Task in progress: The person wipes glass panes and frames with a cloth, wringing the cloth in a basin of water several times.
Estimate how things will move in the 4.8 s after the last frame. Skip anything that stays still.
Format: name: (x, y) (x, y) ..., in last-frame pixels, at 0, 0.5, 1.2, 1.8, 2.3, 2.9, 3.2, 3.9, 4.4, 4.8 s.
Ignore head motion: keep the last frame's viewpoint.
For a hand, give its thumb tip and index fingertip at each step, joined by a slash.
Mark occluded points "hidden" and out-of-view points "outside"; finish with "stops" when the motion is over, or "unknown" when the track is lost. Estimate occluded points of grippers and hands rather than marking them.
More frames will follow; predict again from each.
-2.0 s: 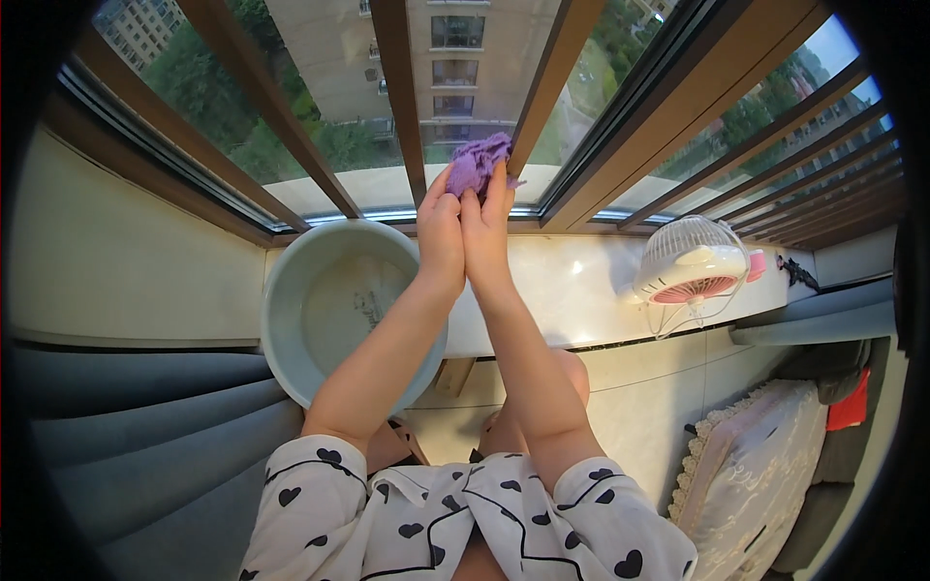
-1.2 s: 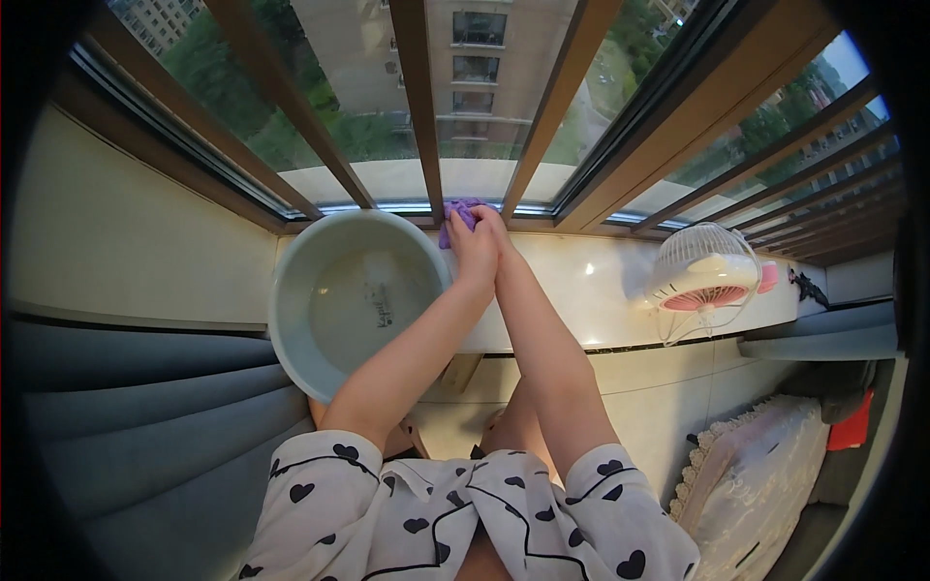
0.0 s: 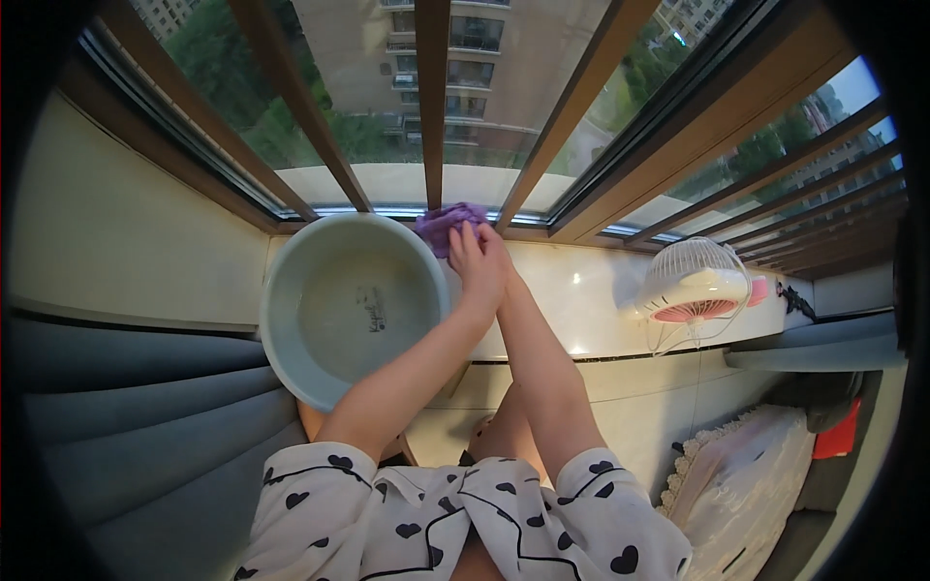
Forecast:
purple cleaning cloth: (450, 225) (456, 232) (445, 242) (502, 225) (512, 180) hidden outside hidden (580, 18) (540, 119)
left hand: (488, 235)/(463, 226) (468, 247)/(448, 237) (469, 248)/(453, 244) (490, 228)/(467, 220) (500, 184)/(491, 166) unknown
right hand: (475, 235)/(459, 235) (448, 249)/(452, 225) (448, 250)/(445, 235) (514, 234)/(520, 213) (513, 185)/(519, 167) unknown

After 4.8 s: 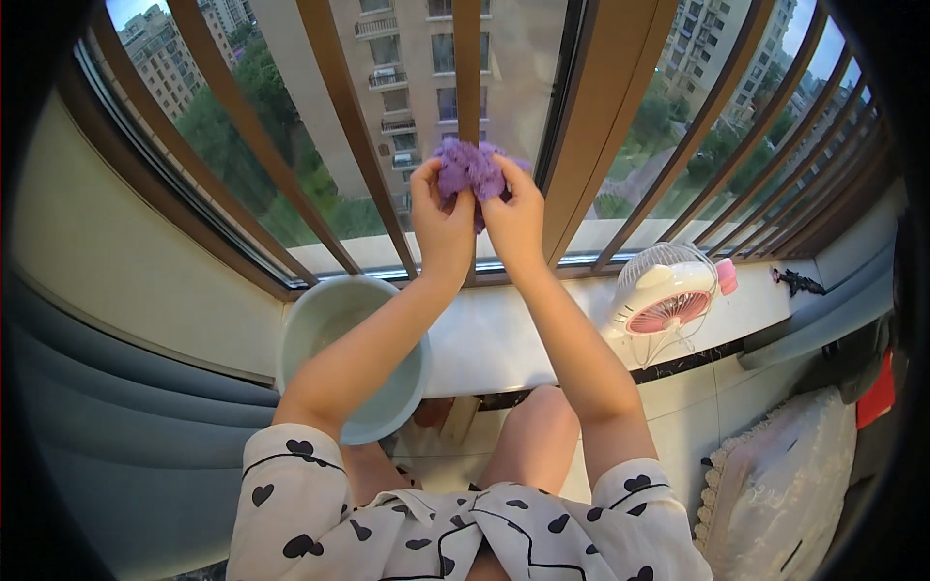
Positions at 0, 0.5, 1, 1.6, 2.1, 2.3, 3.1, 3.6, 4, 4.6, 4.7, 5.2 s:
purple cleaning cloth: (471, 171) (470, 267) (477, 274) (554, 9) outside hidden (532, 105) (508, 221) (495, 271) (512, 289) (513, 287) (499, 288)
left hand: (468, 185)/(445, 159) (461, 272)/(452, 256) (473, 276)/(465, 261) (513, 58)/outside unknown
right hand: (482, 179)/(486, 159) (476, 270)/(473, 252) (482, 279)/(483, 262) (558, 47)/(578, 19) outside unknown

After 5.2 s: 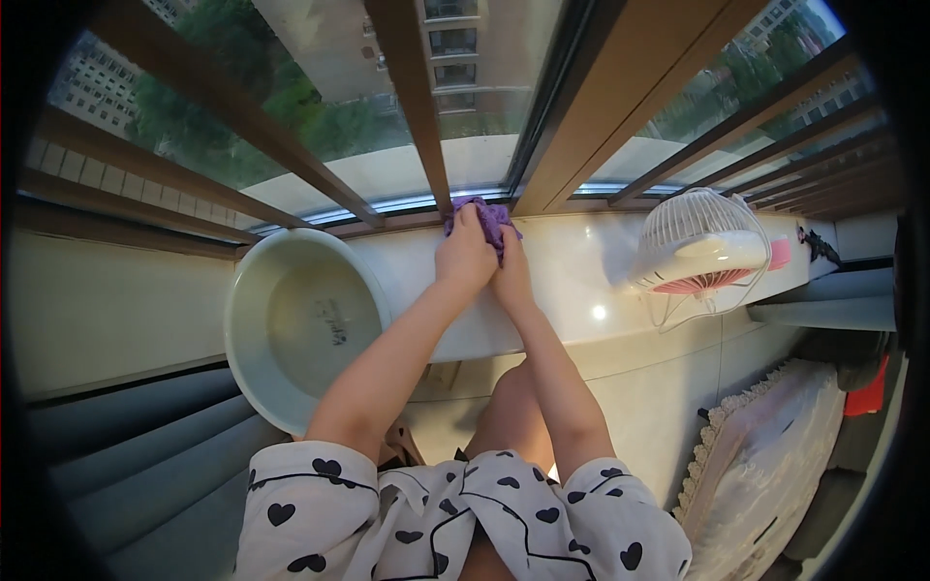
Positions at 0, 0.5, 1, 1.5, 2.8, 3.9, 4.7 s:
purple cleaning cloth: (488, 221) (515, 222) (487, 221) (495, 220) (509, 223) (482, 254) (454, 328)
left hand: (483, 241)/(474, 215) (504, 230)/(508, 204) (479, 238)/(475, 212) (476, 231)/(476, 209) (497, 241)/(505, 218) (466, 320)/(468, 296) (305, 329)/(316, 305)
right hand: (488, 251)/(502, 225) (508, 243)/(523, 226) (494, 256)/(500, 227) (497, 247)/(505, 224) (517, 242)/(530, 219) (462, 273)/(466, 251) (452, 324)/(441, 301)

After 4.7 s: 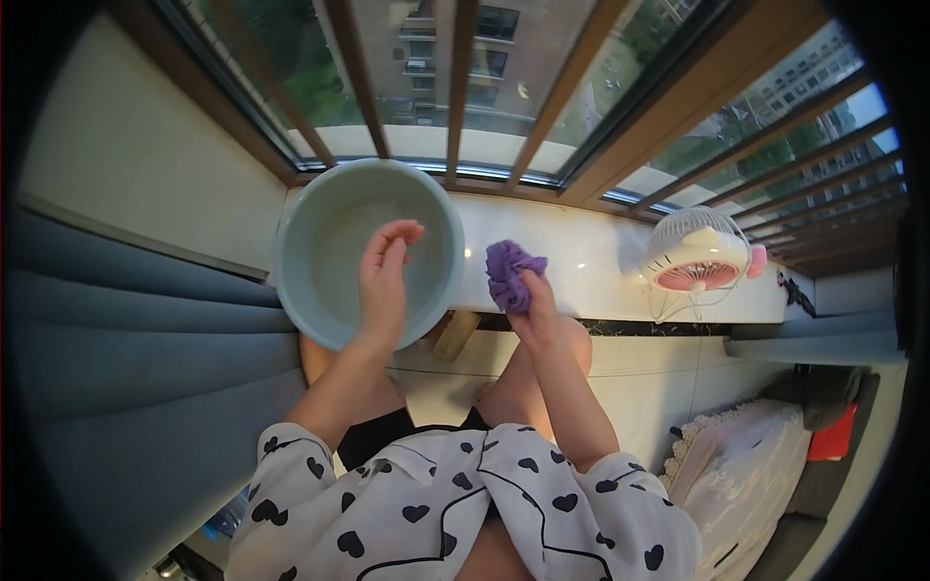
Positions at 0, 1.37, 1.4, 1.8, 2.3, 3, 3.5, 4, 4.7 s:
purple cleaning cloth: (511, 275) (383, 261) (388, 257) (394, 265) (391, 246) (399, 261) (388, 263) (392, 248) (400, 246)
left hand: (403, 239)/(417, 223) (369, 267)/(372, 246) (370, 270)/(374, 254) (389, 263)/(400, 247) (370, 226)/(370, 223) (405, 237)/(406, 236) (371, 233)/(365, 236) (391, 245)/(380, 220) (420, 252)/(422, 252)
right hand: (513, 269)/(503, 252) (387, 237)/(361, 226) (395, 235)/(367, 223) (401, 241)/(370, 233) (436, 223)/(418, 213) (410, 215)/(394, 227) (403, 246)/(415, 241) (388, 245)/(406, 220) (394, 219)/(381, 243)

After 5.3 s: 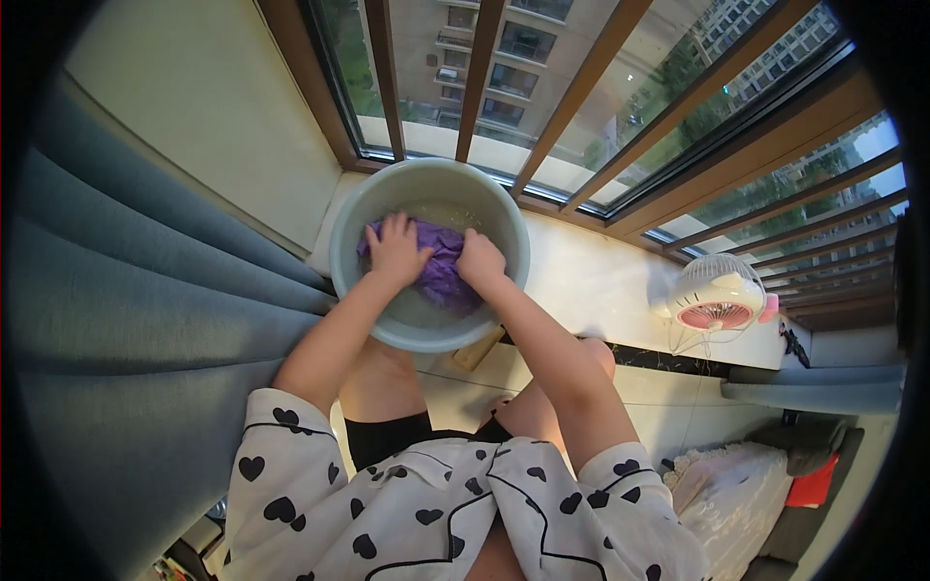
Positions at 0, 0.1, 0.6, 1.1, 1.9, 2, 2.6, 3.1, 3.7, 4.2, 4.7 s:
purple cleaning cloth: (434, 260) (429, 262) (440, 255) (448, 228) (430, 262) (442, 264) (416, 232) (419, 253) (444, 240) (457, 252) (447, 244)
left hand: (424, 250)/(407, 226) (433, 263)/(417, 229) (442, 254)/(418, 211) (429, 218)/(424, 211) (416, 242)/(410, 228) (419, 235)/(414, 230) (439, 202)/(433, 202) (409, 240)/(403, 223) (443, 218)/(441, 225) (460, 262)/(455, 229) (459, 244)/(455, 234)
right hand: (456, 253)/(463, 238) (443, 261)/(454, 230) (450, 243)/(447, 197) (473, 226)/(467, 195) (455, 234)/(458, 239) (465, 217)/(464, 226) (450, 271)/(448, 243) (438, 272)/(443, 243) (455, 228)/(433, 225) (463, 222)/(434, 225) (441, 222)/(428, 224)

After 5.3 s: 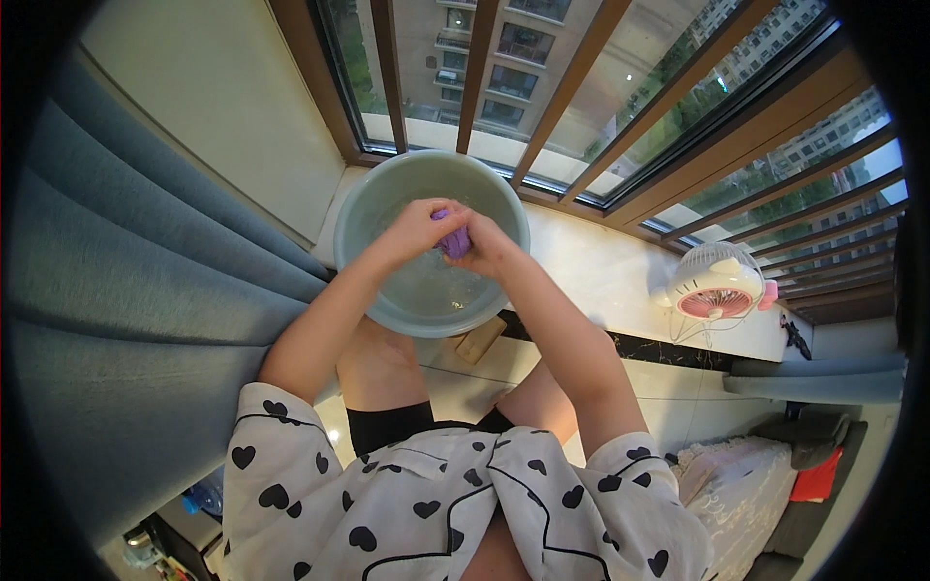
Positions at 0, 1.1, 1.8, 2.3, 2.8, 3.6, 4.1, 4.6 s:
purple cleaning cloth: (452, 232) (457, 201) (426, 197) (545, 66) hidden hidden hidden hidden
left hand: (465, 216)/(461, 223) (442, 181)/(443, 167) (338, 157)/(349, 158) (440, 212)/(412, 125) unknown
right hand: (453, 207)/(439, 214) (479, 199)/(471, 168) (489, 194)/(482, 167) (592, 67)/(519, 38) unknown

